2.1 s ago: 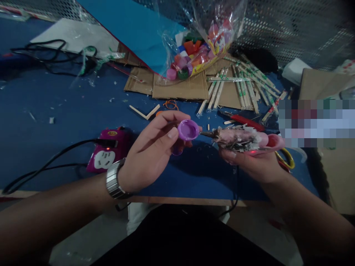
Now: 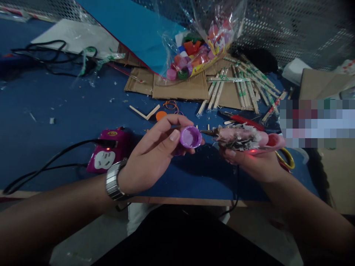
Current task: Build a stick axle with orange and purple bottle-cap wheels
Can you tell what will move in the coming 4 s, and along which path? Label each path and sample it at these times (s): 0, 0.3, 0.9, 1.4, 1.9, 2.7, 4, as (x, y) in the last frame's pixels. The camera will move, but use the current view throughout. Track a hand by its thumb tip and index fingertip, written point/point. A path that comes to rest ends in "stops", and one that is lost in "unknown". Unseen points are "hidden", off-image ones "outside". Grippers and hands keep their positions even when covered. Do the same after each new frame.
purple bottle cap: (190, 137) (192, 139) (195, 144) (194, 143) (193, 142) (190, 139) (180, 121)
left hand: (183, 130)/(193, 127) (186, 130)/(193, 130) (188, 133)/(197, 135) (189, 132)/(196, 134) (187, 131)/(196, 134) (182, 127)/(195, 131) (173, 118)/(176, 115)

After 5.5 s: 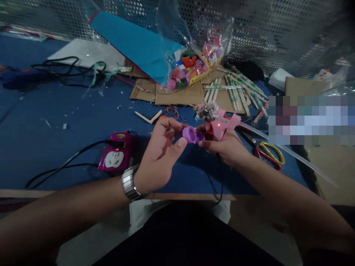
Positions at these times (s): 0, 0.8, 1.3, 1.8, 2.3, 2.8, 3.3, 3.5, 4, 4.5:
pink hot glue gun: (217, 120) (235, 113) (227, 122) (226, 128) (226, 128) (227, 128) (228, 129) stops
purple bottle cap: (190, 134) (202, 157) (191, 136) (197, 142) (197, 143) (198, 143) (198, 144) (198, 143) (199, 141) (198, 144)
purple bottle cap: (200, 137) (213, 123) (207, 134) (204, 140) (203, 141) stops
left hand: (187, 141)/(181, 129) (200, 166)/(200, 150) (191, 140)/(187, 132) (196, 146)/(194, 137) (197, 147)/(195, 138) (198, 148)/(195, 139) (199, 151)/(194, 144) (200, 150)/(195, 144) (197, 151)/(197, 141) (200, 157)/(199, 141)
right hand: (196, 147)/(204, 132) (210, 127)/(216, 125) (200, 145)/(203, 131) (194, 149)/(196, 138) (195, 151)/(204, 143) (196, 153)/(210, 143) (194, 151)/(198, 141) (194, 151)/(197, 141) (196, 154)/(205, 144) (198, 158)/(209, 144)

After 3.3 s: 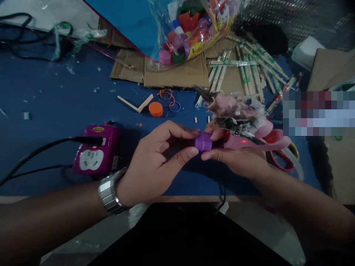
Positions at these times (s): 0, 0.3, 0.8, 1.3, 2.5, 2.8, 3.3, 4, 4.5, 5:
pink hot glue gun: (241, 122) (241, 122) (245, 120) (244, 122) (243, 129) (244, 127) (247, 123) (246, 127) (249, 129) (246, 131)
left hand: (201, 153)/(194, 143) (201, 152)/(194, 144) (198, 153)/(197, 140) (201, 161)/(201, 141) (201, 157)/(193, 130) (200, 154)/(195, 131) (203, 160)/(197, 127) (201, 155)/(191, 131) (200, 156)/(192, 133) (204, 151)/(194, 130)
right hand: (193, 152)/(199, 136) (194, 152)/(198, 135) (196, 154)/(207, 140) (199, 159)/(213, 141) (196, 150)/(198, 141) (197, 152)/(207, 141) (201, 150)/(215, 140) (196, 153)/(210, 142) (197, 151)/(204, 141) (195, 153)/(199, 133)

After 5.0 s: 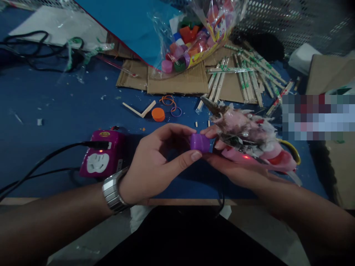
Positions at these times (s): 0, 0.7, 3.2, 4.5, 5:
pink hot glue gun: (244, 134) (245, 133) hidden (250, 130) (250, 136)
purple bottle cap: (195, 143) (197, 145) (199, 149) (199, 146) (197, 151)
purple bottle cap: (205, 143) (206, 145) (209, 149) (209, 145) (207, 151)
left hand: (204, 154)/(194, 134) (202, 161)/(196, 133) (208, 166)/(198, 143) (201, 158)/(201, 138) (205, 162)/(205, 144)
right hand: (196, 157)/(199, 137) (198, 158)/(212, 149) unknown

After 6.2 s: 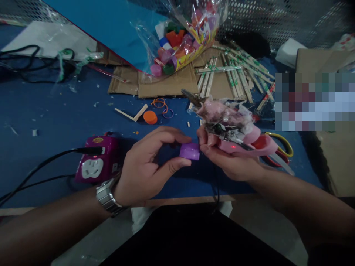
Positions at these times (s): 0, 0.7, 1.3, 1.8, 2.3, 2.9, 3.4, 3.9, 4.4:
pink hot glue gun: (230, 127) (235, 127) (227, 131) (227, 130) (222, 132) (239, 113) (230, 116) (222, 121) (220, 124)
purple bottle cap: (185, 151) (184, 147) (181, 149) (180, 148) (181, 150) (180, 143) (177, 143) (174, 135) (180, 138)
purple bottle cap: (195, 151) (193, 145) (190, 148) (187, 146) (189, 148) (186, 140) (183, 138) (180, 131) (186, 133)
left hand: (194, 160)/(190, 144) (189, 158)/(186, 137) (191, 157)/(188, 142) (191, 156)/(185, 140) (193, 158)/(188, 146) (186, 147)/(180, 131) (178, 141)/(176, 124) (175, 132)/(170, 117) (184, 142)/(182, 128)
right hand: (198, 147)/(203, 150) (195, 155)/(205, 144) (193, 149)/(198, 151) (196, 151)/(202, 144) (194, 147)/(198, 149) (206, 132)/(209, 132) (199, 130)/(203, 136) (197, 134)/(200, 133) (188, 145)/(203, 139)

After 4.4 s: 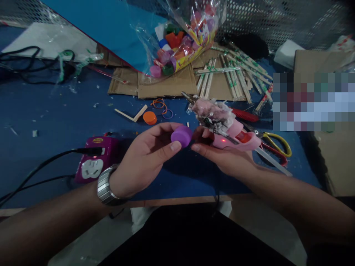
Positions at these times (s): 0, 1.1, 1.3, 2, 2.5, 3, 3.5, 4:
pink hot glue gun: (219, 124) (236, 114) (230, 113) (222, 114) (223, 113) (222, 112) (222, 113) (212, 119)
purple bottle cap: (179, 138) (190, 151) (187, 148) (184, 147) stops
purple bottle cap: (185, 134) (196, 149) (193, 147) (189, 144) stops
orange bottle-cap wheel: (150, 117) (150, 117) (150, 117) (150, 117) (148, 116) (150, 124) (147, 135) (153, 135)
left hand: (184, 142)/(182, 128) (193, 158)/(190, 139) (188, 154)/(188, 139) (157, 136)/(157, 119) (145, 120)/(143, 119) (150, 131)/(148, 117) (150, 141)/(150, 132) (155, 141)/(153, 131)
right hand: (188, 146)/(202, 139) (207, 124)/(207, 131) (205, 125)/(207, 131) (198, 123)/(205, 125) (199, 124)/(206, 125) (200, 124)/(205, 123) (196, 125)/(205, 123) (192, 123)/(195, 128)

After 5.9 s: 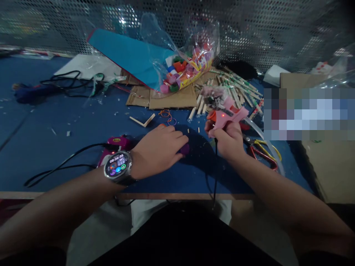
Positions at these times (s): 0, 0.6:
pink hot glue gun: (222, 108) (215, 111)
right hand: (210, 130)/(211, 121) (207, 132)/(206, 128)

